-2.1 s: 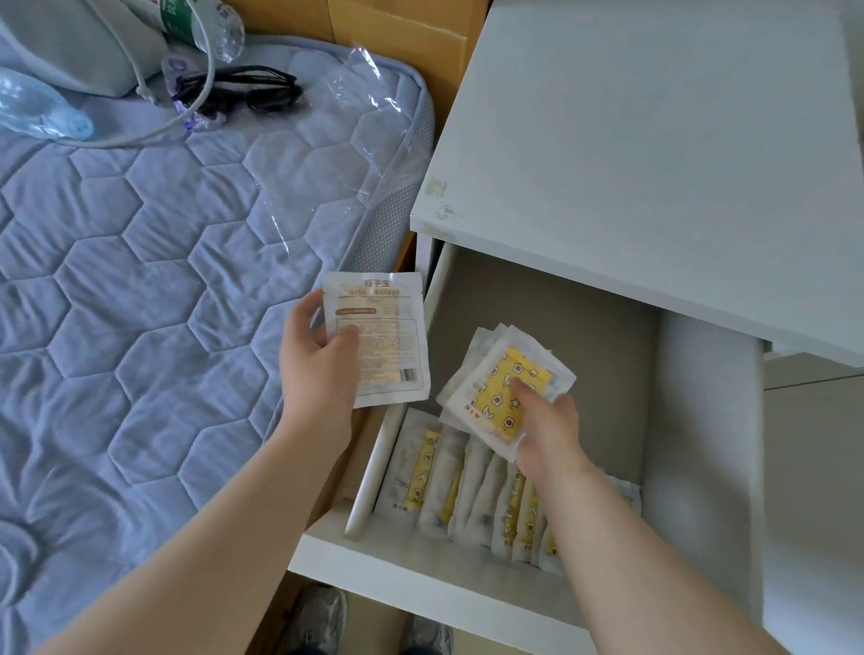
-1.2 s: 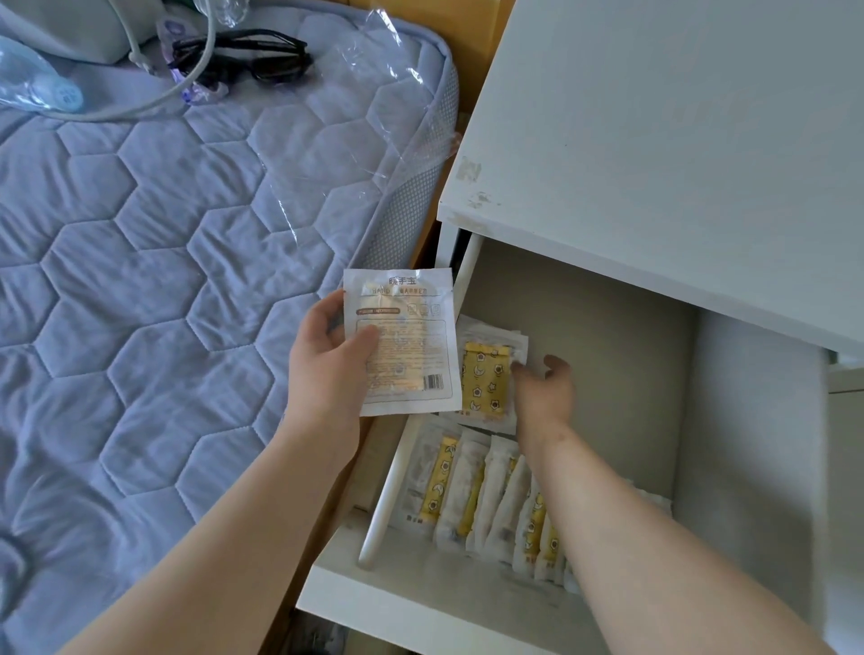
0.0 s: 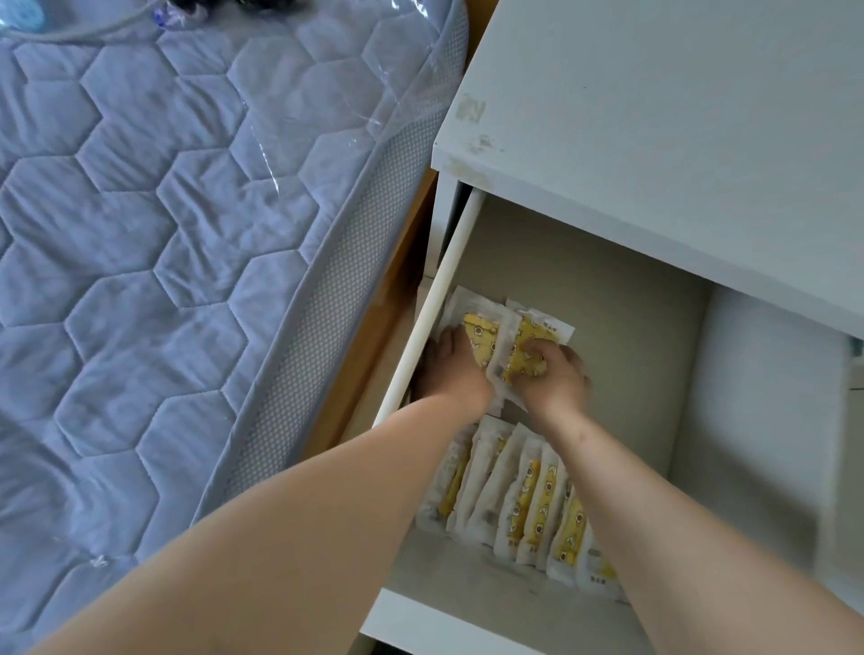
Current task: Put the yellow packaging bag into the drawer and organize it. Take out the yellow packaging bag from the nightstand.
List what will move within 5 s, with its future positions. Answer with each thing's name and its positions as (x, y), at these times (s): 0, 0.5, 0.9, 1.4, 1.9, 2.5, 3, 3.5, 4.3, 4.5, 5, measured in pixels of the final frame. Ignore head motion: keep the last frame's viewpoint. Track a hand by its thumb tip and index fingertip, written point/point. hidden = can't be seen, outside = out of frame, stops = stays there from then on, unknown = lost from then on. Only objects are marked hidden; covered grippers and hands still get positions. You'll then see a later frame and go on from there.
white and yellow packet: (535, 347) (529, 352) (527, 347) (560, 461) hidden hidden hidden hidden hidden hidden hidden
small bunch of white and yellow packets: (478, 338) (475, 331) (471, 323) (379, 414) hidden hidden hidden hidden hidden hidden hidden
left hand: (468, 372)/(457, 319) (475, 385)/(480, 332) (475, 372)/(478, 317) (220, 54)/outside unknown
right hand: (516, 368)/(516, 343) (499, 380)/(499, 350) (495, 360)/(501, 328) (433, 136)/(452, 69) unknown

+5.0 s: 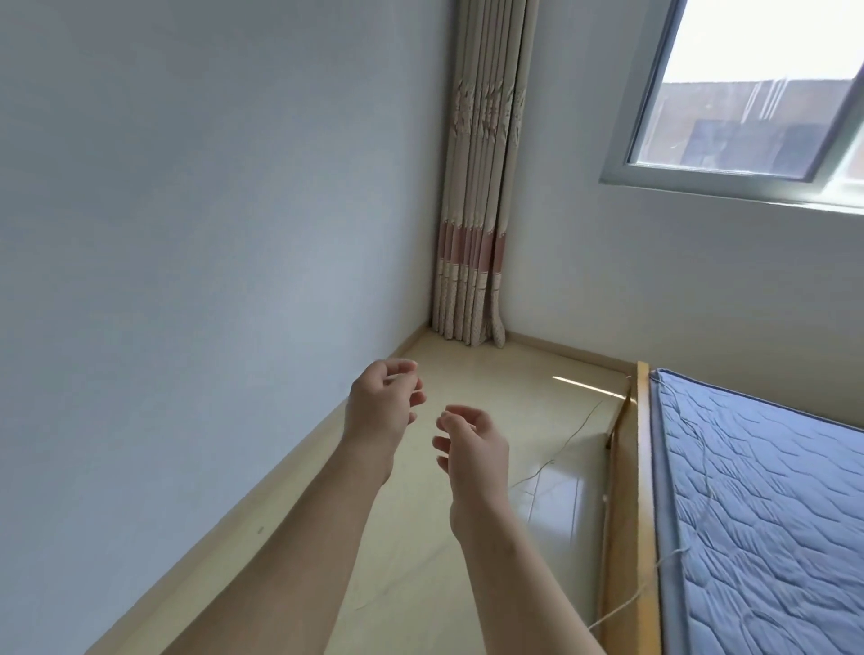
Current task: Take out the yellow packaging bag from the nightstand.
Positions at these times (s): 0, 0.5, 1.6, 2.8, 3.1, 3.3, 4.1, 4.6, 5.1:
left hand: (406, 372)/(419, 363) (507, 273)/(516, 269) (577, 222)/(582, 220) (681, 220)/(686, 219) (736, 230)/(741, 228) (764, 234)/(769, 233) outside outside outside
right hand: (445, 417)/(439, 408) (526, 297)/(524, 294) (594, 235)/(593, 232) (685, 230)/(685, 229) (736, 238)/(737, 237) (762, 241)/(763, 240) outside outside outside

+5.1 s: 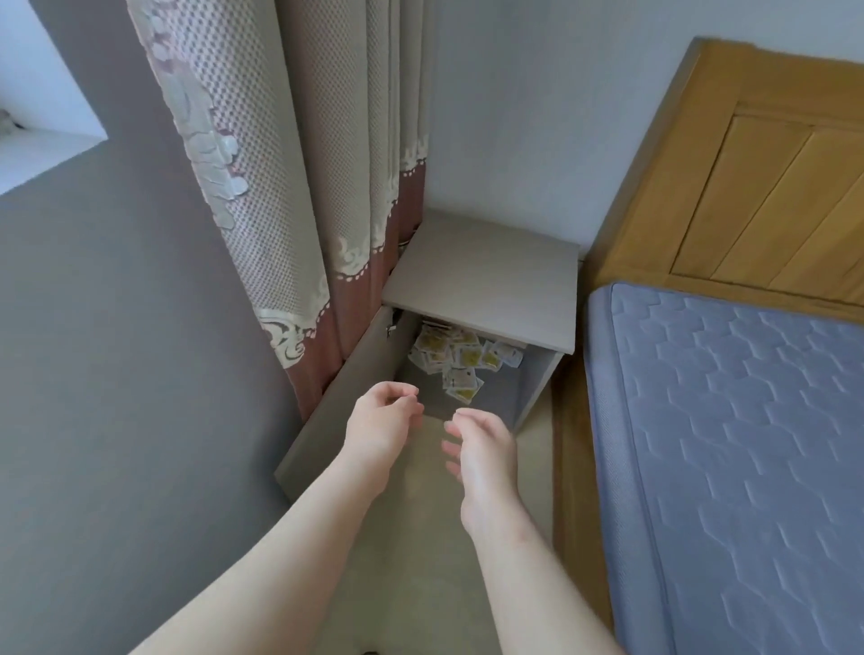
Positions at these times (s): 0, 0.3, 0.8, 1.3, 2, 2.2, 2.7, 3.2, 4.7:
left hand: (406, 396)/(419, 390) (438, 342)/(446, 336) (447, 350)/(452, 345) (441, 380)/(444, 379) (445, 372)/(444, 352) (446, 364)/(444, 340) (440, 382)/(444, 372) (452, 408)/(458, 392) (434, 386)/(431, 388)
right hand: (457, 418)/(453, 407) (482, 352)/(478, 344) (484, 369)/(483, 364) (465, 392)/(463, 388) (452, 394)/(460, 375) (454, 393)/(460, 375) (456, 397)/(460, 383) (469, 405)/(475, 400) (470, 393)/(474, 398)

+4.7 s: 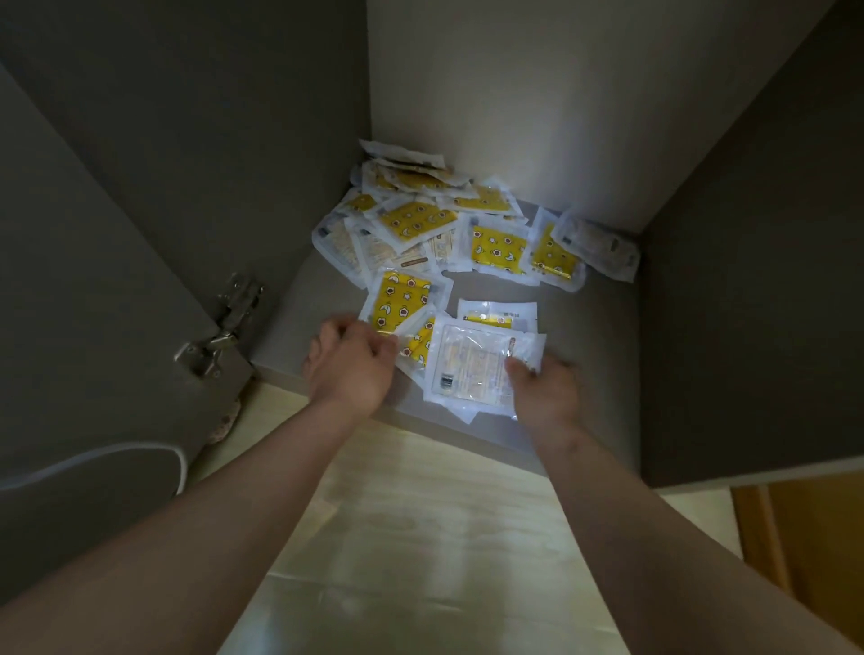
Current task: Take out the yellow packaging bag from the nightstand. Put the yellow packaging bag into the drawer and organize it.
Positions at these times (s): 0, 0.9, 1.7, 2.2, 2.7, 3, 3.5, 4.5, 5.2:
stack of white and yellow packets: (473, 358) (462, 338) (557, 410) hidden hidden hidden hidden hidden hidden
left hand: (389, 332)/(382, 338) (435, 340)/(432, 327) (491, 431)/(491, 382) unknown
right hand: (500, 354)/(509, 366) (479, 334)/(484, 336) (566, 414)/(556, 391) unknown

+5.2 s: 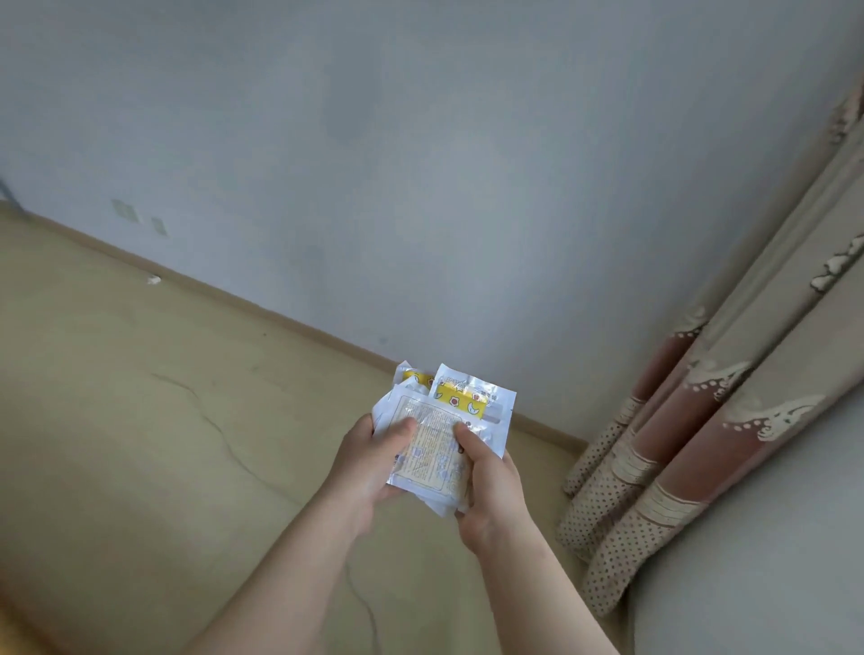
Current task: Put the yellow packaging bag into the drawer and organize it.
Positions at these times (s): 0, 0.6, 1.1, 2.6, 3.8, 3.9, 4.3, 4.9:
stack of white and yellow packets: (443, 436) (336, 270) (169, 232) outside outside outside outside outside
left hand: (410, 420)/(413, 413) (313, 261)/(312, 264) (141, 225)/(141, 229) outside outside outside outside outside
right hand: (449, 430)/(451, 422) (339, 264)/(336, 263) (171, 227)/(168, 228) outside outside outside outside outside

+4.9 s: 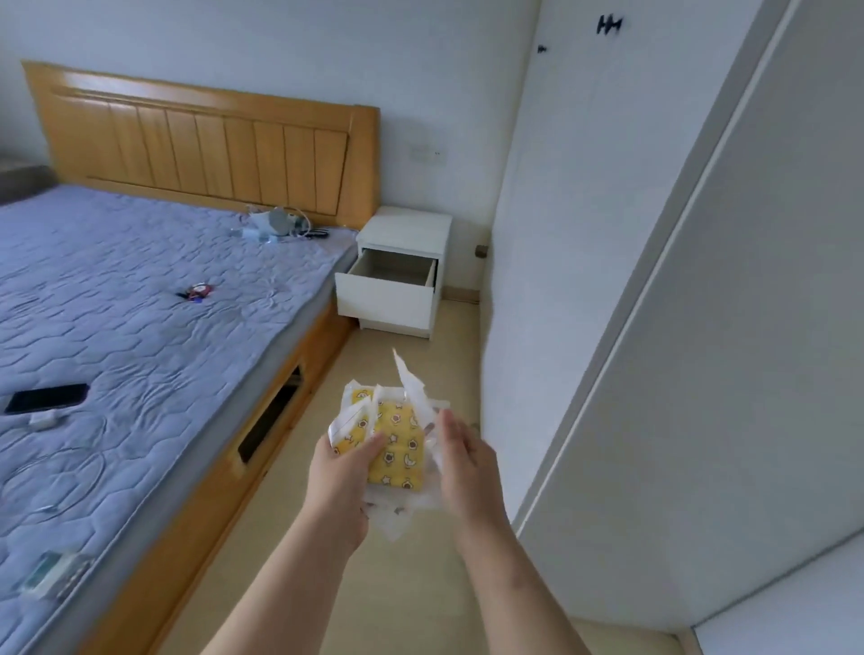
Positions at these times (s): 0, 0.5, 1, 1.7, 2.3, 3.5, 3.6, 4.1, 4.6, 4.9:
stack of white and yellow packets: (390, 443) (364, 274) (378, 222) (396, 171) (400, 153) (414, 200) (412, 206) (392, 245) (399, 284) (403, 291)
left hand: (390, 432)/(369, 420) (356, 253)/(345, 244) (363, 215)/(368, 198) (390, 160)/(386, 154) (388, 147)/(391, 148) (403, 185)/(406, 191) (404, 191)/(405, 198) (385, 240)/(386, 243) (392, 278)/(391, 283) (392, 286)/(389, 291)
right hand: (438, 404)/(406, 433) (376, 272)/(389, 266) (388, 217)/(397, 222) (405, 167)/(402, 167) (412, 152)/(412, 150) (421, 193)/(419, 196) (418, 199)/(416, 201) (400, 241)/(401, 244) (404, 280)/(405, 283) (407, 287)/(409, 288)

